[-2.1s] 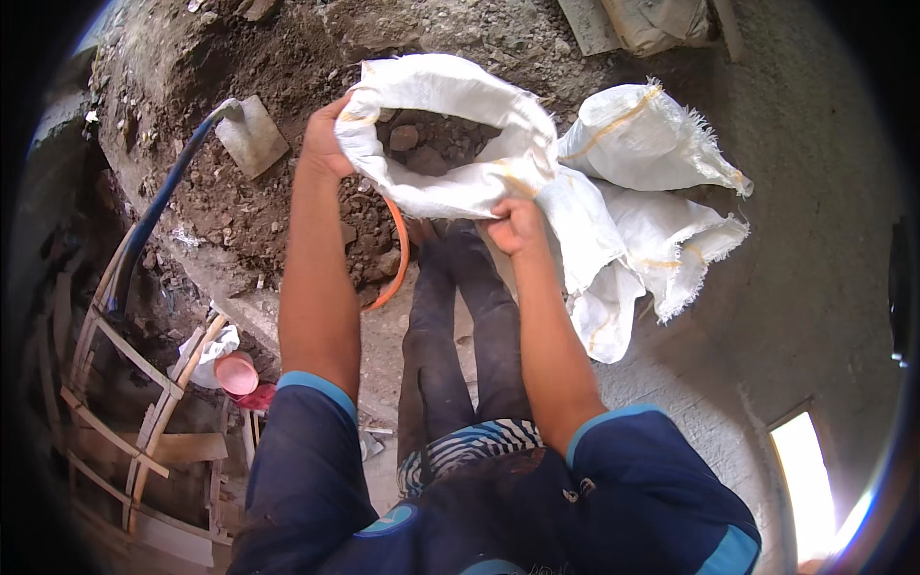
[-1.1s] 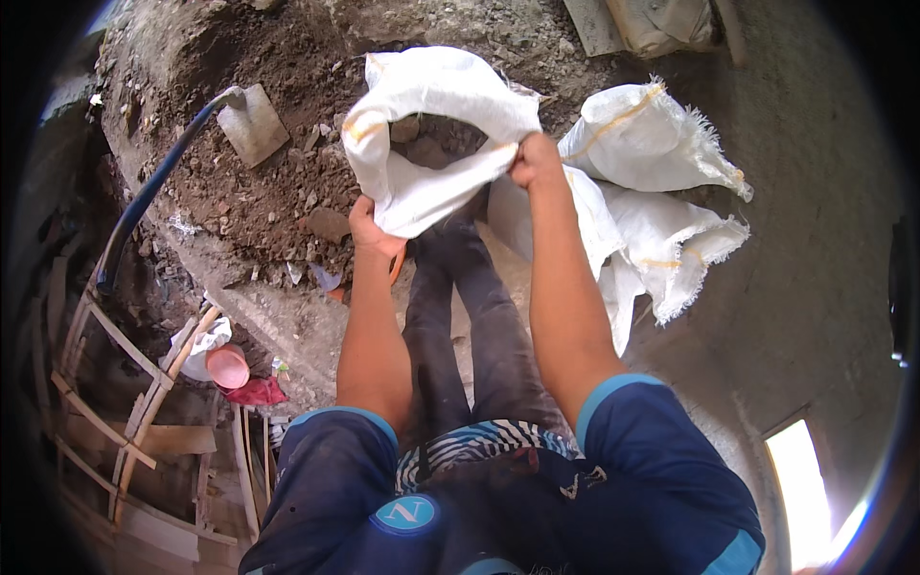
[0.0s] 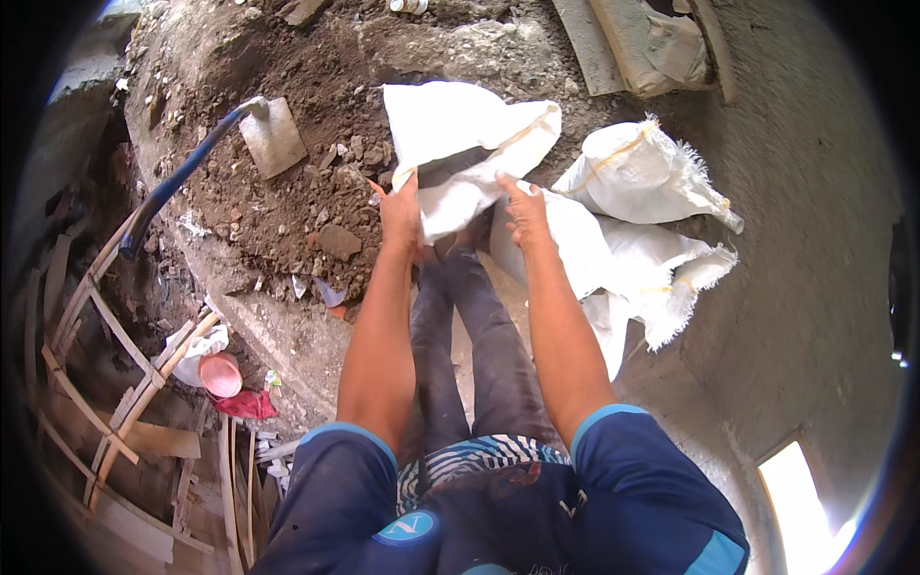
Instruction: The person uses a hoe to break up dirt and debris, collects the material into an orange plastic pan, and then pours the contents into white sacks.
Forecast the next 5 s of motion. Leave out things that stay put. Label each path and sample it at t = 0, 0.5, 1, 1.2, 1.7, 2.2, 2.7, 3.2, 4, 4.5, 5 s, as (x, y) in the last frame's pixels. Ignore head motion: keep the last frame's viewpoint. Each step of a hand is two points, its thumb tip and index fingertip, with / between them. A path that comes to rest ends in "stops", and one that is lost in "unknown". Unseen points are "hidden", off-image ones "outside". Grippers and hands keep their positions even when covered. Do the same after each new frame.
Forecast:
white woven sack: (457, 141) (451, 155) (430, 186) (426, 194) (456, 205) (456, 163) (443, 168) (452, 181) (451, 167) (451, 174) (449, 175)
left hand: (415, 178)/(420, 184) (373, 156)/(369, 175) (400, 231)/(388, 196) (375, 226)/(368, 225) (410, 222)/(406, 216) (394, 145)/(350, 126) (418, 215)/(414, 208) (406, 234)/(377, 204) (399, 178)/(362, 153) (406, 168)/(386, 153) (397, 209)/(395, 197)
right hand: (504, 171)/(530, 183) (502, 213)/(500, 218) (461, 230)/(476, 218) (471, 233)/(464, 231) (518, 257)/(504, 261) (533, 160)/(540, 174) (493, 164)/(505, 127) (524, 143)/(541, 122) (508, 195)/(517, 168) (446, 110)/(448, 96) (454, 266)/(462, 260)

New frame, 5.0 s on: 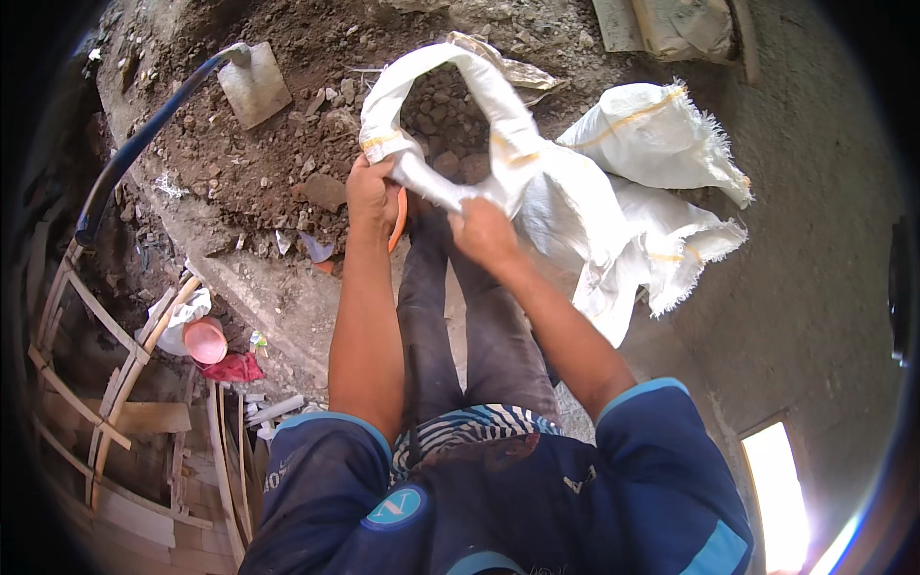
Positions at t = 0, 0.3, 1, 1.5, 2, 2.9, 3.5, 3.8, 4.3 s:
white woven sack: (448, 122) (446, 126) (469, 115) stops
orange plastic pan: (342, 227) (342, 227) (342, 227) (342, 227) (342, 227) (356, 214) (346, 217) stops
left hand: (393, 158)/(391, 145) (392, 153)/(366, 145) (443, 136)/(428, 130) (421, 270)/(406, 258) (302, 317)/(311, 323) (300, 235)/(309, 234) (287, 235)/(302, 232) (291, 235)/(301, 230) (283, 228)/(304, 230)
right hand: (455, 221)/(464, 215) (450, 194)/(456, 179) (467, 138)/(476, 131) (470, 241)/(472, 235) (438, 248)/(449, 236) (411, 145)/(420, 143) (403, 152)/(404, 171) (402, 142)/(401, 164) (406, 141)/(404, 162)

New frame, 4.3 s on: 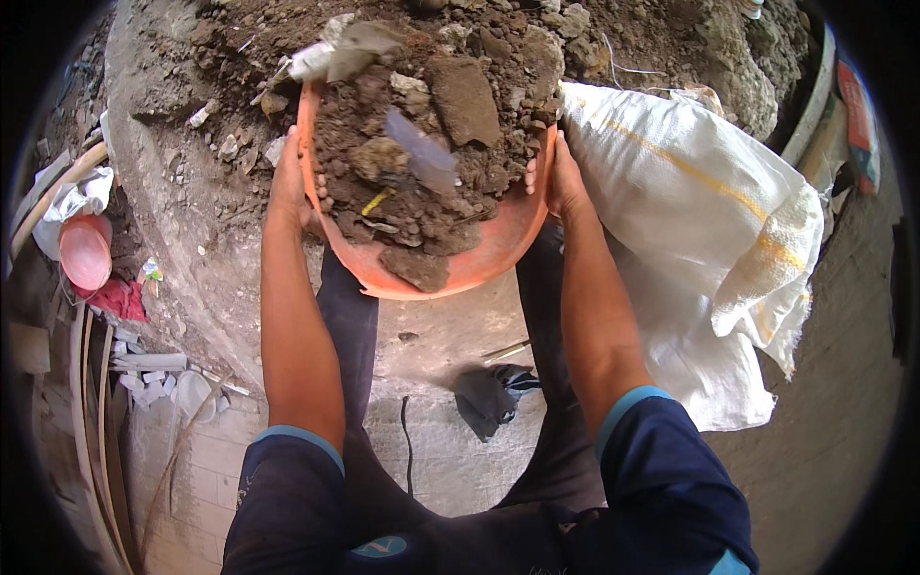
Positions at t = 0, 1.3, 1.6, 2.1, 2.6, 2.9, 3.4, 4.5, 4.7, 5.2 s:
orange plastic pan: (427, 172) (533, 391) (657, 440) (748, 415) (671, 356) (627, 331) (626, 320) (622, 267) (619, 264) (578, 234)
left hand: (294, 129)/(322, 153) (272, 435)/(269, 366) (371, 483)/(305, 419) (648, 489)/(596, 355) (556, 345)/(486, 265) (515, 308)/(464, 298) (474, 291)/(463, 250) (561, 155)/(501, 196) (554, 147)/(498, 199) (550, 130)/(488, 166)
right hand: (562, 133)/(536, 153) (631, 377)/(592, 394) (683, 417)/(641, 434) (711, 421)/(683, 430) (649, 372)/(618, 386) (623, 332)/(587, 343) (645, 345)/(599, 329) (622, 317)/(581, 315) (617, 314)/(589, 310) (661, 346)/(662, 335)

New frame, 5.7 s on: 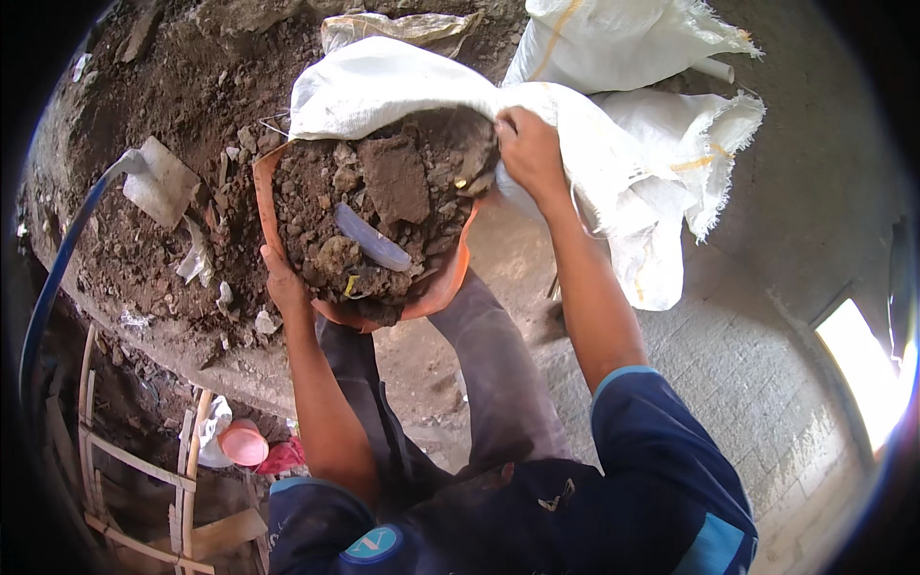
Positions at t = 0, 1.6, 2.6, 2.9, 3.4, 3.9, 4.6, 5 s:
white woven sack: (391, 86) (382, 87) (304, 167) (327, 170) (345, 141) (371, 131) (364, 132) (328, 123)
orange plastic pan: (374, 218) (374, 235) (377, 257) (376, 258) (391, 279) (383, 238) (374, 234) (368, 235)
left hand: (264, 247)/(298, 257) (288, 246)/(321, 265) (310, 250)/(324, 243) (310, 249)/(325, 230) (330, 247)/(330, 244) (267, 229)/(296, 248) (255, 224)/(263, 220) (243, 219)/(245, 211)
right hand: (501, 126)/(501, 118) (303, 139)/(315, 124) (264, 162)/(292, 149) (286, 160)/(303, 139) (282, 246)/(283, 241) (494, 191)/(479, 198) (466, 177)/(450, 171) (457, 178)/(448, 167)

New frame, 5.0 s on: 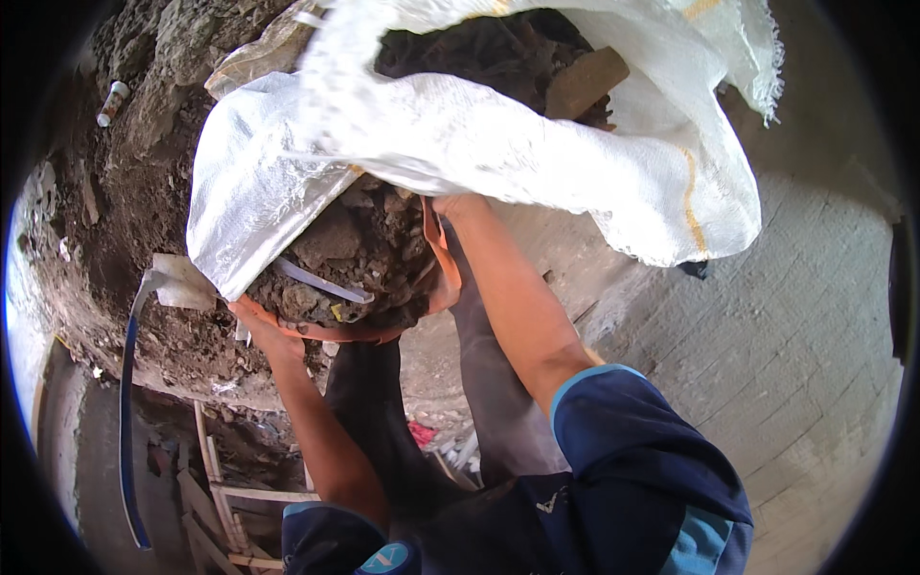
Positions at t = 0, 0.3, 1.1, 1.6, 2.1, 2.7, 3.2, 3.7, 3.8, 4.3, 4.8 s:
white woven sack: (262, 172) (254, 190) (272, 166) (254, 208) (289, 170) (290, 169) (293, 167) (285, 177) (284, 179) (288, 175) (265, 180)
orange plastic pan: (352, 256) (354, 263) (347, 263) (344, 263) (349, 257) (343, 267) (343, 266) (343, 271) (342, 278) (348, 271) (377, 314)
right hand: (425, 145)/(410, 138) (421, 151)/(409, 143) (395, 157)/(389, 148) (392, 169)/(395, 155) (400, 142)/(403, 149) (402, 170)/(418, 158) (406, 171)/(416, 173) (409, 164)/(415, 188) (407, 169)/(413, 194) (410, 173)/(417, 182) (397, 174)/(426, 189)

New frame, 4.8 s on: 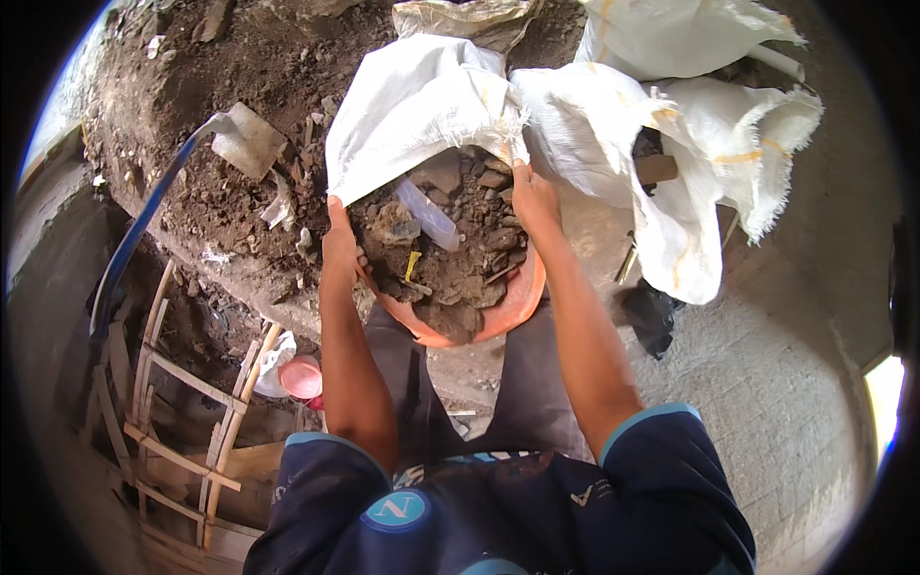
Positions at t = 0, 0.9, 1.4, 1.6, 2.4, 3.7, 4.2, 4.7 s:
white woven sack: (421, 103) (426, 95) (421, 92) (421, 93) (416, 96) (412, 88) (372, 68) (389, 76)
orange plastic pan: (443, 244) (457, 274) (462, 293) (448, 293) (493, 285) (486, 328) (439, 303) (460, 301)
left hand: (334, 199)/(359, 225) (329, 193)/(349, 232) (338, 180)/(348, 214) (344, 187)/(351, 212) (347, 172)/(378, 169) (336, 191)/(349, 189) unknown
right hand: (522, 159)/(522, 180) (538, 137)/(543, 147) (542, 172)/(542, 175) (530, 166)/(536, 176) (561, 153)/(577, 176) (539, 139)/(528, 153) (502, 92)/(513, 92) (560, 72)/(539, 79)

